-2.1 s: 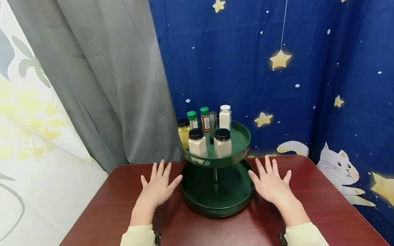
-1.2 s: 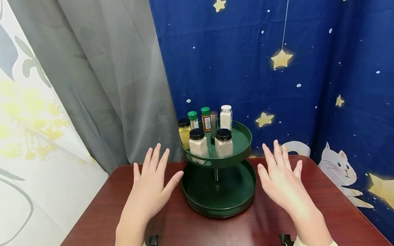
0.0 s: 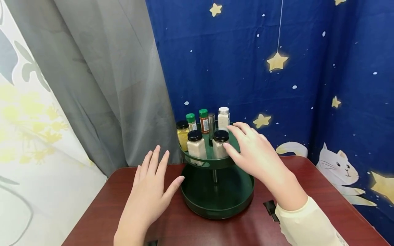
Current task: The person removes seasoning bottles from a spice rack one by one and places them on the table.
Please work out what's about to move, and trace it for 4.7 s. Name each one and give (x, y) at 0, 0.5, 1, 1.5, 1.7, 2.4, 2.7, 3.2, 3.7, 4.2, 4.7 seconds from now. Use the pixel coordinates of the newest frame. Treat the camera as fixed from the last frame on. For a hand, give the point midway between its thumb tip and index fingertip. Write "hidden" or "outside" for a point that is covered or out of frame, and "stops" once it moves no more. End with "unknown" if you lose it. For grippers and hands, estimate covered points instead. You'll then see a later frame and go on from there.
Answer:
black-lidded jar of beige seasoning: (220, 145) (220, 145) (220, 145) (220, 145) (220, 145) (223, 142) (224, 137) (231, 137) (239, 165) (244, 192) (250, 205)
right hand: (223, 136) (213, 135) (212, 136) (212, 135) (212, 135) (216, 130) (218, 125) (224, 124) (227, 151) (235, 180) (246, 199)

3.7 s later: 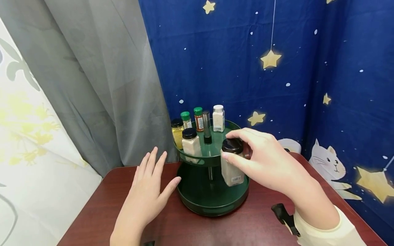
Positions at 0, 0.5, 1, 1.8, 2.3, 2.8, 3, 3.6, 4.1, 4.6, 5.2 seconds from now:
black-lidded jar of beige seasoning: (233, 163) (238, 189) (244, 201) (263, 215) (267, 219) (268, 221) stops
right hand: (221, 149) (229, 177) (240, 195) (263, 209) (265, 213) (265, 215) (264, 215) (261, 215) (256, 209) (249, 202) (224, 181)

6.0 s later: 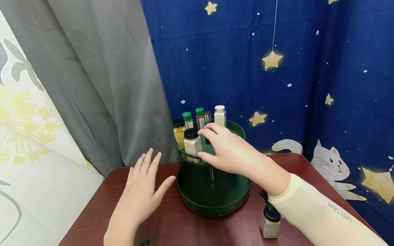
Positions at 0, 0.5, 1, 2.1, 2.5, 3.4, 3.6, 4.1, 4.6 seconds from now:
black-lidded jar of cream powder: (193, 145) (193, 145) (192, 145) (195, 139) (206, 134) (231, 185) (234, 192) (236, 205) (237, 210)
right hand: (195, 144) (183, 134) (182, 135) (187, 129) (197, 119) (222, 173) (225, 182) (227, 198) (228, 205)

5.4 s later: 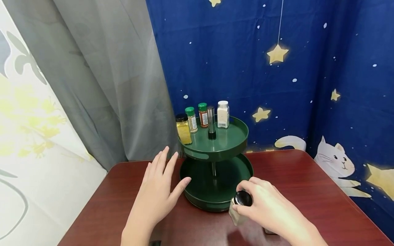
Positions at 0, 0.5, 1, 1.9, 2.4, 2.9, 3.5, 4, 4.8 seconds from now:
black-lidded jar of cream powder: (240, 208) (238, 214) (237, 217) (236, 219) stops
right hand: (231, 204) (231, 208) (231, 210) (229, 211) (227, 213) (228, 215) (223, 189) (200, 161) (212, 159)

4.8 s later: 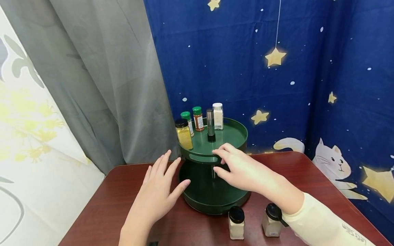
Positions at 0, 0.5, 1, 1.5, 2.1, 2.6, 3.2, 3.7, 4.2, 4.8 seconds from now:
black-lidded jar of yellow seasoning: (184, 135) (184, 135) (184, 135) (184, 135) (184, 135) (184, 135) (184, 135) (223, 142) stops
right hand: (211, 161) (226, 154) (237, 140) (238, 131) (239, 128) (235, 122) (214, 127) (211, 134) (210, 135) (212, 129)

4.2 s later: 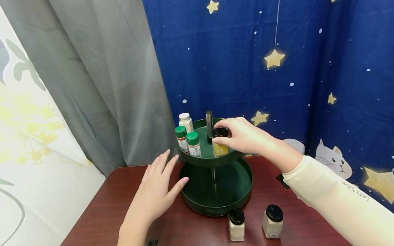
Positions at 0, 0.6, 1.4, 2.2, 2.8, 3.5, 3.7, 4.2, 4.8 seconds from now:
black-lidded jar of yellow seasoning: (220, 143) (222, 140) (219, 135) (213, 162) (208, 184) (205, 207) (205, 212) (205, 217) (203, 222)
right hand: (209, 136) (212, 131) (211, 120) (203, 149) (198, 172) (194, 196) (193, 201) (194, 208) (192, 215)

